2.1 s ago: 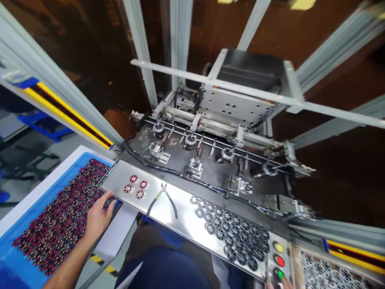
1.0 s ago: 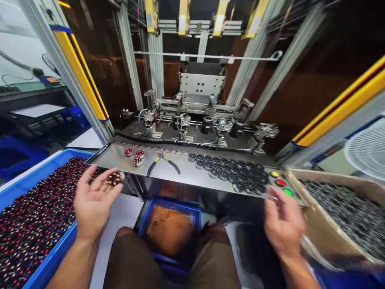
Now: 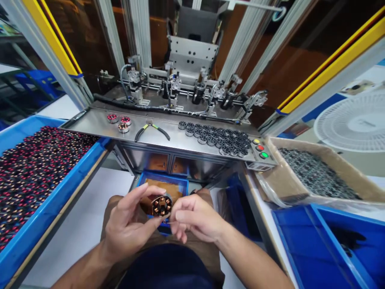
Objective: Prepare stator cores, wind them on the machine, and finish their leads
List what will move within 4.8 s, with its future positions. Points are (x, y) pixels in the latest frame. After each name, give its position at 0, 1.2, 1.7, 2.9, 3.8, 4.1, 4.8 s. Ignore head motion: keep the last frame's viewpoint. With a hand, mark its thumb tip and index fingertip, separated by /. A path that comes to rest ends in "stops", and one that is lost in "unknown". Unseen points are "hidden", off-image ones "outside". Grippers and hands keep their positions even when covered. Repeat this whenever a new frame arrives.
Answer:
copper-wound stator core: (162, 206) (168, 205) (175, 207) (170, 209) (168, 204) (167, 206) (167, 209)
left hand: (160, 214)/(143, 185) (170, 214)/(161, 177) (172, 216)/(169, 186) (172, 214)/(174, 195) (172, 211)/(171, 191) (171, 214)/(171, 195) (168, 216)/(173, 196)
right hand: (176, 214)/(174, 221) (174, 225)/(181, 231) (181, 209)/(187, 213) (186, 203)/(185, 209) (180, 206)/(182, 214) (178, 211)/(180, 207) (185, 211)/(183, 203)

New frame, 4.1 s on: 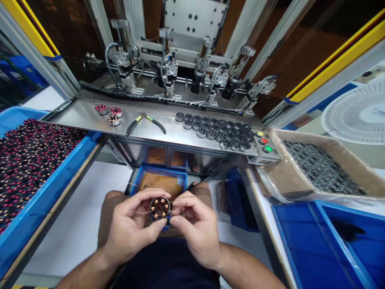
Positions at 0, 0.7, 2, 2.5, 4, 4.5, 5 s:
copper-wound stator core: (160, 209) (158, 212) (167, 218) (166, 214) (176, 211) (178, 217) (176, 217)
left hand: (164, 217)/(163, 196) (161, 220)/(164, 200) (175, 232)/(174, 203) (173, 223)/(162, 203) (172, 222)/(174, 206) (173, 231)/(166, 209) (173, 227)/(166, 207)
right hand: (171, 216)/(173, 211) (179, 215)/(176, 207) (182, 233)/(178, 230) (184, 215)/(180, 218) (192, 216)/(188, 222) (184, 204)/(185, 218) (185, 203)/(185, 218)

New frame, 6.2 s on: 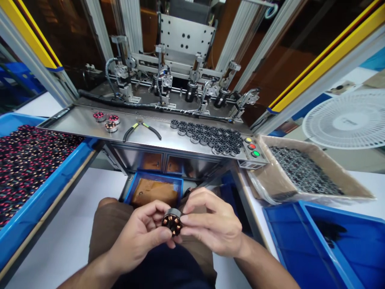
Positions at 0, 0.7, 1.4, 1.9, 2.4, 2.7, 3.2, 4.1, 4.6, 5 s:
copper-wound stator core: (173, 222) (174, 216) (162, 209) (166, 208) (174, 216) (167, 201) (164, 208) (165, 205) (160, 219) (159, 217)
left hand: (173, 230)/(177, 219) (171, 218)/(183, 220) (158, 229)/(161, 199) (165, 223)/(174, 197) (169, 221)/(171, 203) (165, 213)/(159, 200) (162, 222)/(155, 211) (160, 210)/(168, 197) (155, 230)/(159, 210) (157, 225)/(161, 204)
right hand: (183, 232)/(182, 224) (188, 219)/(183, 220) (186, 209)/(182, 213) (186, 208)/(182, 214) (188, 208)/(184, 212) (176, 215)/(178, 226) (179, 212)/(162, 223) (170, 218)/(175, 216) (179, 207)/(186, 218) (181, 231)/(176, 230)

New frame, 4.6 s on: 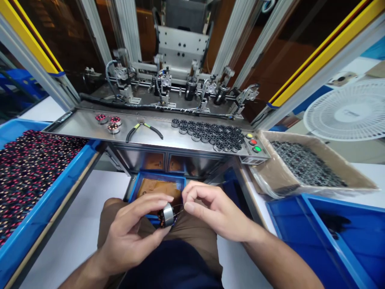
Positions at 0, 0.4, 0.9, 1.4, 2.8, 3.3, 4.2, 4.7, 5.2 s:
copper-wound stator core: (167, 215) (166, 213) (161, 215) (126, 222) (136, 204) (135, 206) (136, 211) (141, 216) (138, 211)
green and black cutting pliers: (143, 128) (143, 128) (143, 128) (143, 128) (165, 231) (161, 230) (162, 231) (163, 230) (175, 219)
left hand: (162, 225)/(166, 206) (164, 222)/(167, 201) (160, 223)/(163, 205) (128, 230)/(130, 214) (139, 212)/(136, 195) (138, 215)/(134, 198) (135, 221)/(136, 209) (138, 226)/(141, 213) (136, 220)/(135, 204)
right hand: (184, 203)/(192, 213) (187, 225)/(182, 224) (195, 225)/(192, 219) (155, 210)/(153, 216) (175, 257)/(155, 219) (170, 249)/(150, 221) (171, 245)/(152, 218) (171, 247)/(151, 217) (176, 243)/(167, 210)

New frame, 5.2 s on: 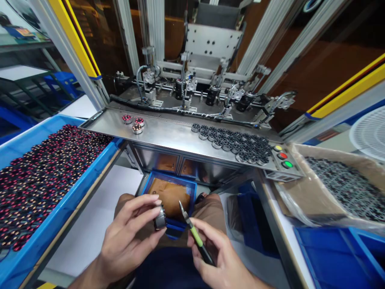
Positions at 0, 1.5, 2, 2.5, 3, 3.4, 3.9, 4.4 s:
copper-wound stator core: (159, 218) (162, 218) (150, 213) (68, 243) outside hidden hidden hidden
green and black cutting pliers: (194, 232) (202, 229) (203, 226) (170, 124) (172, 125) (167, 127) stops
left hand: (155, 226)/(158, 211) (156, 225)/(165, 218) (147, 222)/(138, 197) (70, 252)/(67, 220) outside/(2, 254) outside/(5, 230) (134, 123)/(134, 121) (137, 130)/(127, 118)
right hand: (194, 259)/(185, 220) (203, 258)/(193, 214) (205, 254)/(197, 215) (170, 132)/(172, 121) (170, 132)/(174, 124) (165, 131)/(170, 126) stops

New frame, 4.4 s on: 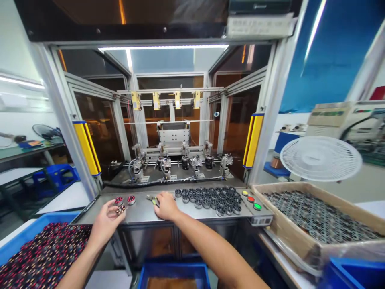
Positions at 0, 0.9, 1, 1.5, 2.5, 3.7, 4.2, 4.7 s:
copper-wound stator core: (120, 210) outside outside outside outside outside outside outside
left hand: (127, 210)/(117, 200) outside/(137, 288) outside outside/(141, 282) outside/(146, 285) outside outside outside
right hand: (153, 204)/(155, 198) outside outside outside outside outside outside outside

